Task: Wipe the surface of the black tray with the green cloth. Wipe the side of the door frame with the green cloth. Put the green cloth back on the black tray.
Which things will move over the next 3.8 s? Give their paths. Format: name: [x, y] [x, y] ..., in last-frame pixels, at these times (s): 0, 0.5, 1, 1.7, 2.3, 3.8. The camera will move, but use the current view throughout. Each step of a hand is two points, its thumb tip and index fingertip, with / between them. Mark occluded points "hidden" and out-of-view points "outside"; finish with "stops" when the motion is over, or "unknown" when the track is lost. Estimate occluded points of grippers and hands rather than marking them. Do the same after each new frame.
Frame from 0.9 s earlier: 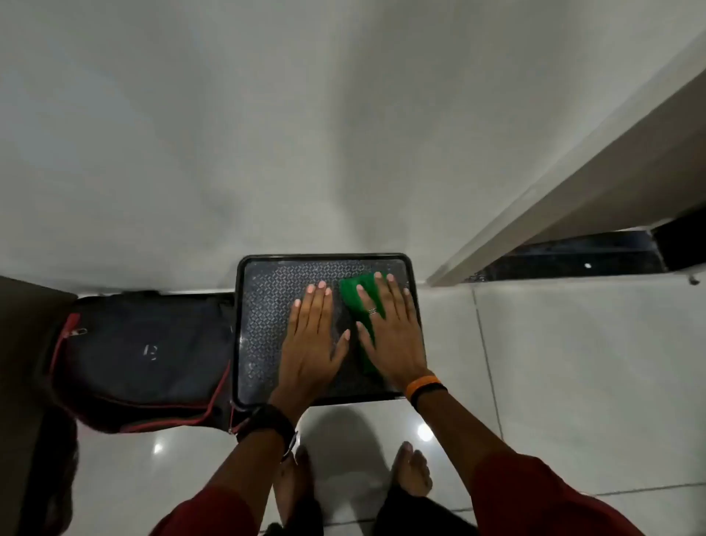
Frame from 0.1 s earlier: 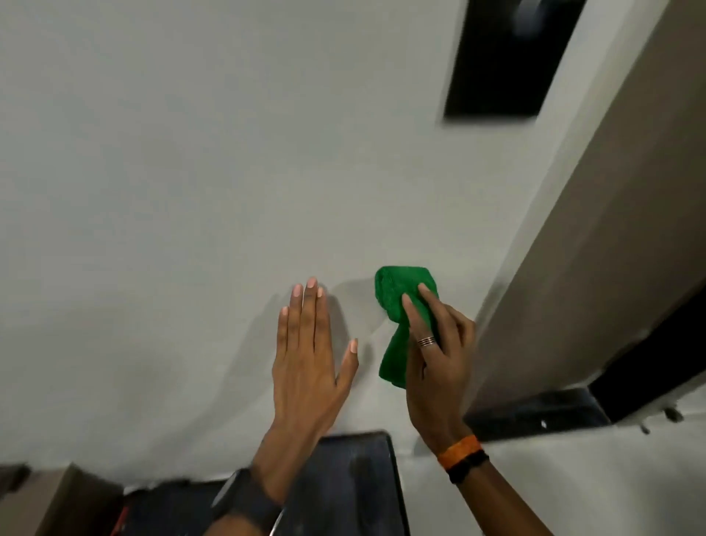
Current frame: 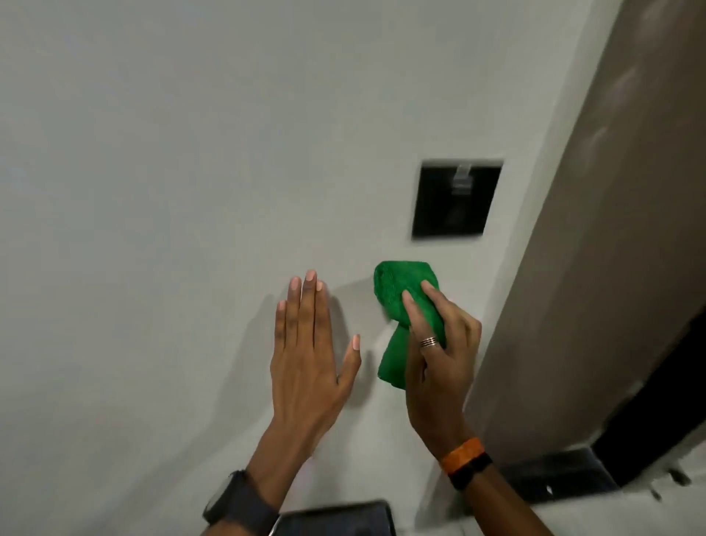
green cloth: [405, 318] outside outside outside [605, 168] [504, 311]
left hand: [348, 329]/[311, 280] outside outside outside outside [404, 304]/[382, 248]
right hand: [415, 326]/[411, 290] outside outside outside [532, 181]/[609, 109] [503, 317]/[501, 290]

